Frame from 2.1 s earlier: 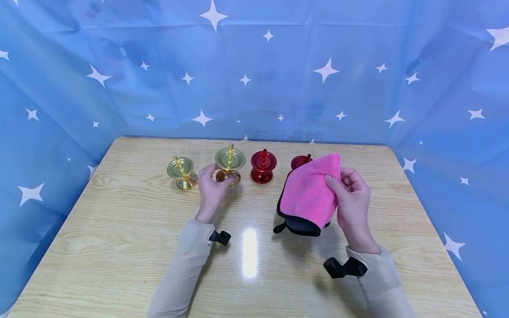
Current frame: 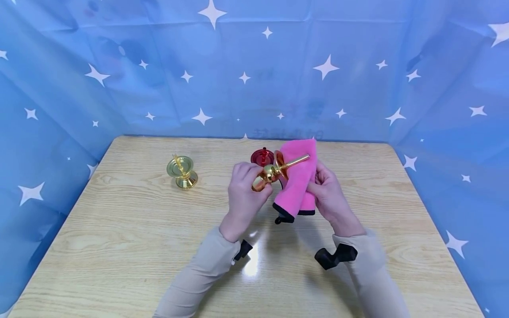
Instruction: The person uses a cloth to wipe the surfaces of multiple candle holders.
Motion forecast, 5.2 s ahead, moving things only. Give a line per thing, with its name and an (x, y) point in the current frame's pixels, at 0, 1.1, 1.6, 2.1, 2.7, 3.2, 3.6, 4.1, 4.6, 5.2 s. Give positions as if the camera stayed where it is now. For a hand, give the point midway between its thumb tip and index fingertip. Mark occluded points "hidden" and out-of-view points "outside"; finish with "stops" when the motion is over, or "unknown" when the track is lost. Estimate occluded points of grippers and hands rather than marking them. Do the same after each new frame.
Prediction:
pink cloth with black trim: (297, 179) (312, 173) (299, 184) (305, 180) (287, 186) (298, 177) (294, 198) (293, 197) (295, 168) (296, 168)
gold candle holder: (274, 171) (272, 170) (277, 173) (267, 170) (269, 169) (274, 175) (275, 171) (273, 173) (285, 190) (283, 186)
left hand: (272, 177) (268, 175) (272, 177) (267, 177) (268, 175) (274, 179) (270, 175) (272, 176) (285, 193) (284, 189)
right hand: (306, 170) (325, 159) (309, 169) (317, 164) (294, 178) (310, 170) (305, 181) (304, 183) (315, 174) (313, 172)

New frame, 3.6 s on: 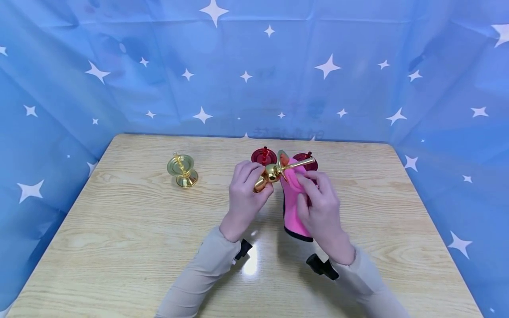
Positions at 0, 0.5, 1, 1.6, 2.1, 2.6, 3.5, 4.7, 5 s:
pink cloth with black trim: (295, 198) (294, 196) (297, 168) (298, 167) (300, 203) (282, 207) (291, 210) (289, 201) (290, 200)
gold candle holder: (277, 170) (274, 173) (287, 190) (284, 185) (275, 169) (273, 164) (293, 166) (282, 154) (282, 155)
left hand: (272, 175) (273, 175) (286, 193) (286, 189) (276, 174) (279, 172) (293, 184) (276, 171) (275, 172)
right hand: (307, 181) (306, 183) (317, 174) (315, 172) (312, 180) (307, 179) (312, 175) (302, 182) (299, 187)

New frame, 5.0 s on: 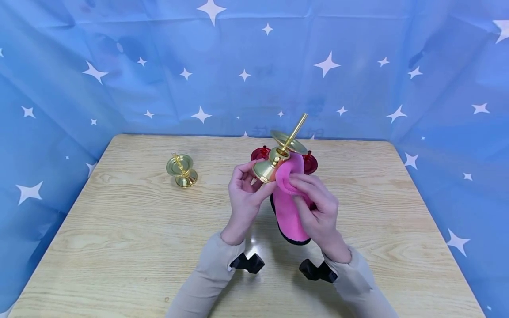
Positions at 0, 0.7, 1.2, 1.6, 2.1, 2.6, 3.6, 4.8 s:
pink cloth with black trim: (289, 200) (292, 193) (289, 200) (301, 177) (295, 190) (288, 201) (279, 205) (274, 201)
gold candle holder: (281, 155) (294, 162) (277, 153) (287, 155) (284, 158) (278, 156) (270, 149) (258, 159)
left hand: (274, 172) (281, 179) (273, 171) (277, 176) (274, 177) (271, 175) (267, 167) (269, 161)
right hand: (298, 187) (304, 164) (304, 172) (283, 180) (291, 188) (299, 178) (300, 178) (295, 177)

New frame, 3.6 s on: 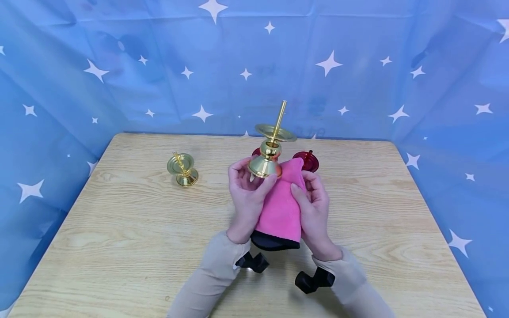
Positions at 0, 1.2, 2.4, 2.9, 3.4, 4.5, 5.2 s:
pink cloth with black trim: (281, 205) (276, 200) (301, 194) (302, 193) (302, 193) (302, 193) (303, 188)
gold candle holder: (271, 148) (259, 158) (229, 157) (228, 159) (229, 161) stops
left hand: (268, 166) (270, 160) (238, 161) (236, 163) (236, 166) (228, 176) (196, 183)
right hand: (302, 178) (297, 177) (327, 170) (328, 169) (328, 170) (328, 169) (329, 164)

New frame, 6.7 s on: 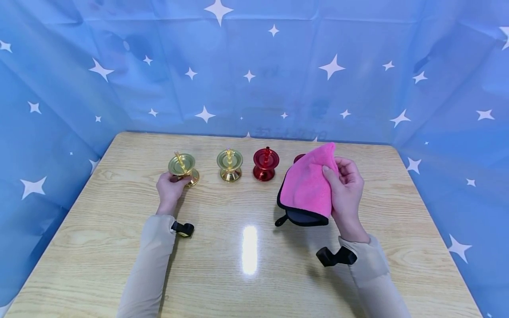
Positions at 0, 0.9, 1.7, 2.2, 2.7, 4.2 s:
pink cloth with black trim: (307, 185) (307, 185) (305, 184) (301, 185) (296, 187) (283, 178)
gold candle holder: (184, 169) (184, 163) (196, 160) (217, 164) (237, 171) (263, 170)
left hand: (192, 176) (193, 168) (204, 170) (224, 173) (241, 177) (265, 174)
right hand: (334, 163) (333, 163) (332, 161) (329, 160) (322, 162) (294, 161)

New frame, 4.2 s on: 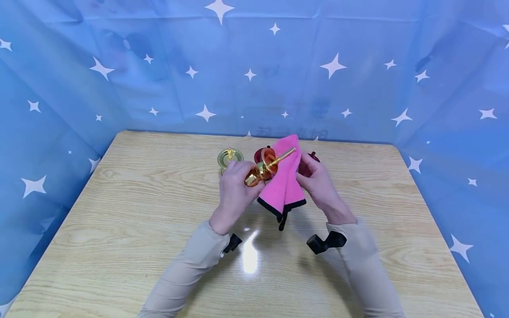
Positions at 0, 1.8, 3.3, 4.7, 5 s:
pink cloth with black trim: (284, 178) (308, 170) (307, 172) (292, 173) (288, 186)
right hand: (295, 161) (324, 154) (324, 155) (302, 171) (301, 176)

